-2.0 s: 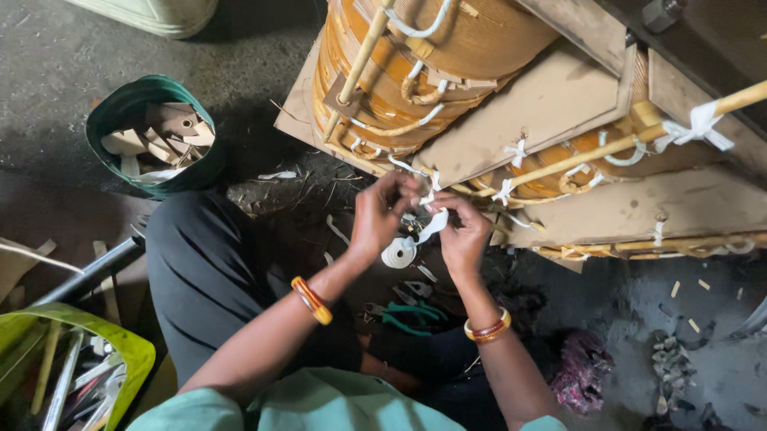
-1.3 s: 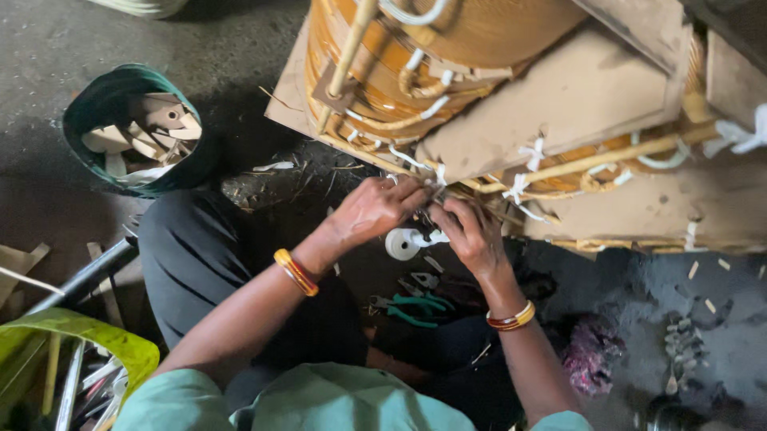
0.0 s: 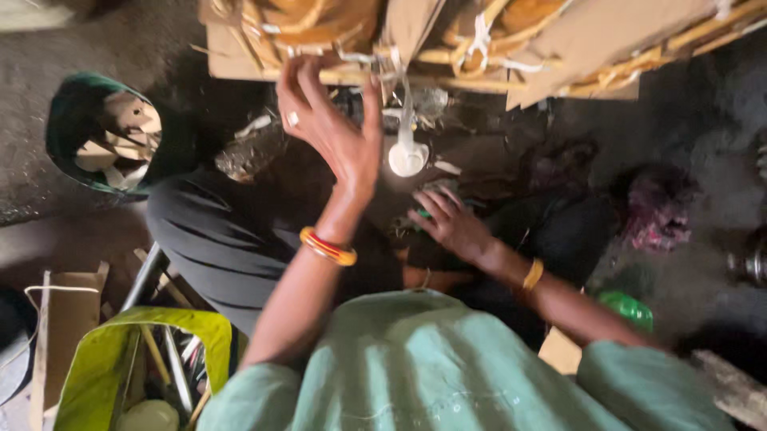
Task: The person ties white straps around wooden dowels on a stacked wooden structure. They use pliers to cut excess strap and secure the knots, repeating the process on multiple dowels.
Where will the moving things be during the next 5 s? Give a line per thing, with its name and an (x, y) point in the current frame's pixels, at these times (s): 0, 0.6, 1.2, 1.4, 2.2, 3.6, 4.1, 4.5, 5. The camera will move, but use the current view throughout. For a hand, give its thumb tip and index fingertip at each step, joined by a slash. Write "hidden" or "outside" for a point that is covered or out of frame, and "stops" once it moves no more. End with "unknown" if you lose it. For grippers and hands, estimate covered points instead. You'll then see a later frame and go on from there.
white cloth strap: (406, 105) (399, 81) (402, 96) (405, 105) (410, 148) (392, 106) (392, 124) (398, 83) (396, 114)
green-handled cutting pliers: (422, 217) (471, 149) (430, 103) (430, 103) (421, 226) stops
left hand: (370, 82)/(319, 65) (400, 86)/(394, 76) (400, 98)/(406, 107) (400, 97)/(403, 105) (343, 116)/(344, 104) (385, 85)/(380, 85) (389, 81)/(382, 80) (393, 97)/(395, 83) (402, 98)/(413, 101)
right hand: (427, 223)/(411, 207) (457, 163)/(466, 159) (424, 120)/(428, 110) (423, 116)/(431, 105) (408, 130)/(405, 131) (385, 77)/(368, 56) (405, 102)/(404, 79) (385, 99)/(382, 103) (395, 124)/(395, 113)

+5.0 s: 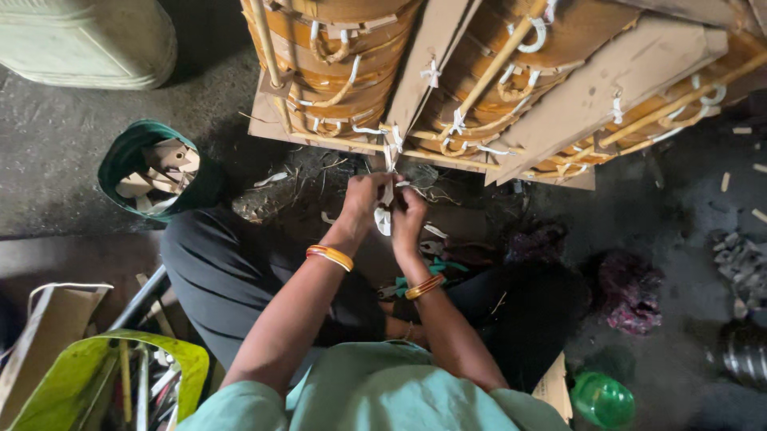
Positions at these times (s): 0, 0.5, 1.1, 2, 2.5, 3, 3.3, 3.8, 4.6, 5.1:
white cloth strap: (389, 180) (386, 167) (387, 161) (395, 176) (390, 178) (392, 167) (401, 183) (406, 184) (402, 179) (393, 187)
left hand: (395, 168)/(405, 171) (390, 167)/(389, 170) (389, 173)/(381, 165) (377, 172)/(373, 173) (382, 178)/(388, 191) (399, 193)/(395, 189) (384, 173)/(390, 159) (389, 190)/(389, 179) (382, 182)/(388, 165) (379, 180)/(376, 175)
right hand: (388, 189)/(389, 180) (398, 180)/(391, 181) (395, 165)/(400, 157) (421, 178)/(420, 187) (407, 189)/(406, 184) (411, 184)/(398, 171) (409, 175)/(401, 171) (407, 180)/(410, 176) (414, 198)/(416, 194) (412, 215)/(407, 209)

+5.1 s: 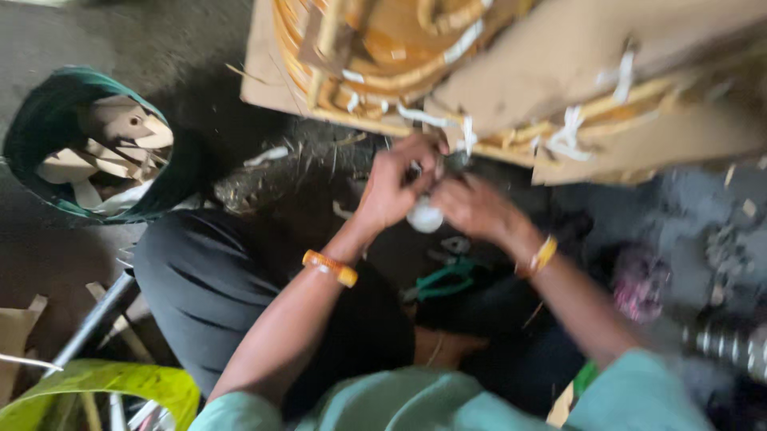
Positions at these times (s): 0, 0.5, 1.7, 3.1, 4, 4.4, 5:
white cloth strap: (431, 180) (443, 152) (430, 148) (396, 246) (396, 104) outside (341, 67)
green-handled cutting pliers: (441, 281) (441, 281) (460, 179) (425, 284) stops
left hand: (427, 178)/(426, 172) (440, 169)/(438, 155) (425, 166)/(425, 161) (317, 169)/(328, 159) (241, 118)/(240, 104) outside (327, 161)/(329, 143)
right hand: (442, 208)/(437, 201) (443, 185)/(447, 185) (449, 187)/(457, 180) (434, 193)/(421, 179) (419, 132)/(408, 142) (347, 8)/(352, 19) (334, 103)/(346, 90)

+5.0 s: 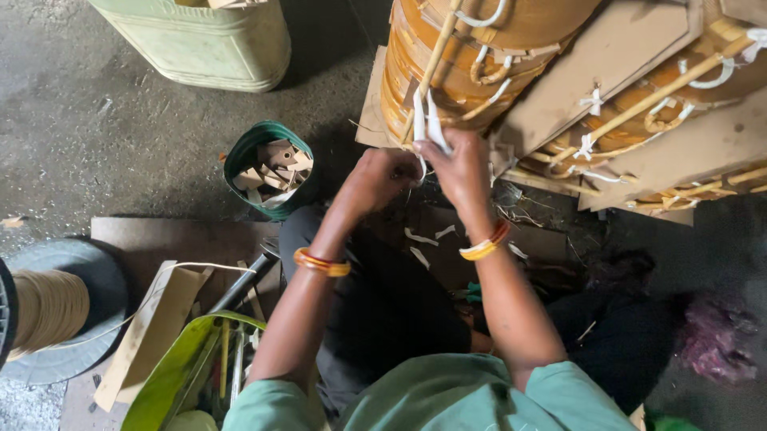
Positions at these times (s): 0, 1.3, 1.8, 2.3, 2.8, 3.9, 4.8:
white cloth strap: (425, 122) (414, 136) (426, 114) (426, 108) (421, 111) (415, 153) (418, 130)
left hand: (410, 184)/(413, 172) (406, 124)/(419, 126) (410, 129)/(416, 135) (418, 137)/(410, 127) (410, 127)/(409, 127) (408, 134)/(403, 122) (400, 136)/(394, 148)
right hand: (419, 143)/(427, 136) (418, 148)/(420, 129) (429, 124)/(427, 125) (419, 122)/(419, 125) (439, 103)/(437, 117) (419, 124)/(419, 121) (428, 174)/(431, 172)

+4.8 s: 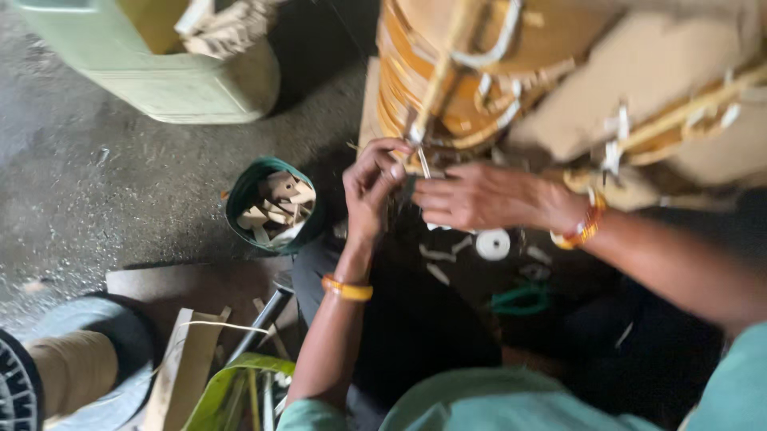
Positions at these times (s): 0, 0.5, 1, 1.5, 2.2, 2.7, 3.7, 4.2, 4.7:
white cloth strap: (422, 158) (418, 187) (403, 141) (403, 142) (402, 150) (398, 142) (566, 127) outside outside
green-handled cutting pliers: (518, 300) (518, 300) (491, 298) (447, 177) (434, 160) (427, 152) (481, 295) stops
left hand: (402, 167)/(397, 178) (402, 175)/(398, 173) (418, 135)/(391, 145) (399, 160)/(398, 158) (393, 146)/(396, 165) (396, 147)/(393, 159) (345, 88)/(321, 46) outside (392, 4)/outside
right hand: (437, 204)/(440, 202) (456, 237)/(440, 226) (500, 305)/(501, 292) (443, 193)/(453, 189) (426, 168)/(427, 150) (423, 163)/(423, 143) outside outside (447, 16)/(441, 9)

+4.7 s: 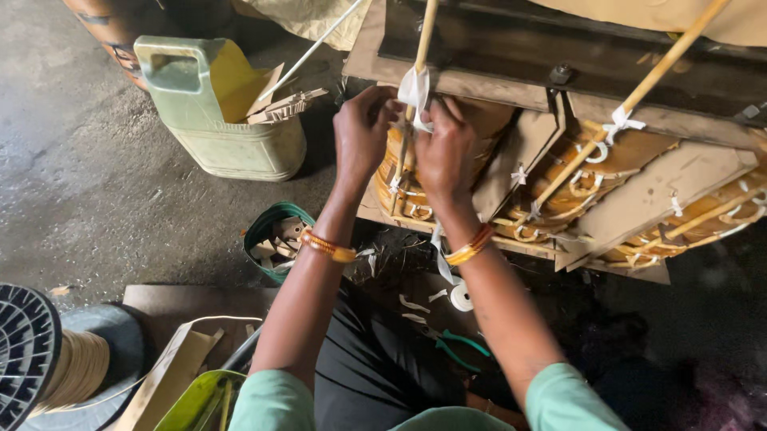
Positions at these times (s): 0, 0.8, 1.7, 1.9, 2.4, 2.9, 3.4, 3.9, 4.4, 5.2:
white cloth strap: (415, 93) (401, 116) (409, 99) (408, 99) (427, 113) (418, 117) (408, 103) (439, 124) (423, 128) (428, 103)
left hand: (389, 105)/(393, 94) (372, 116)/(384, 120) (392, 105)/(397, 115) (402, 109)/(404, 120) (409, 123)/(408, 111) (390, 141)/(399, 118) (403, 132)/(408, 116) (432, 123)/(436, 119) (410, 127)/(408, 112) (396, 135)/(402, 125)
right hand: (423, 115)/(420, 111) (410, 127)/(403, 138) (424, 117)/(423, 124) (421, 100)/(420, 106) (454, 122)/(449, 122) (427, 104)/(429, 109) (440, 122)/(421, 110) (440, 112)/(431, 107) (440, 108)/(433, 110) (458, 100)/(453, 112)

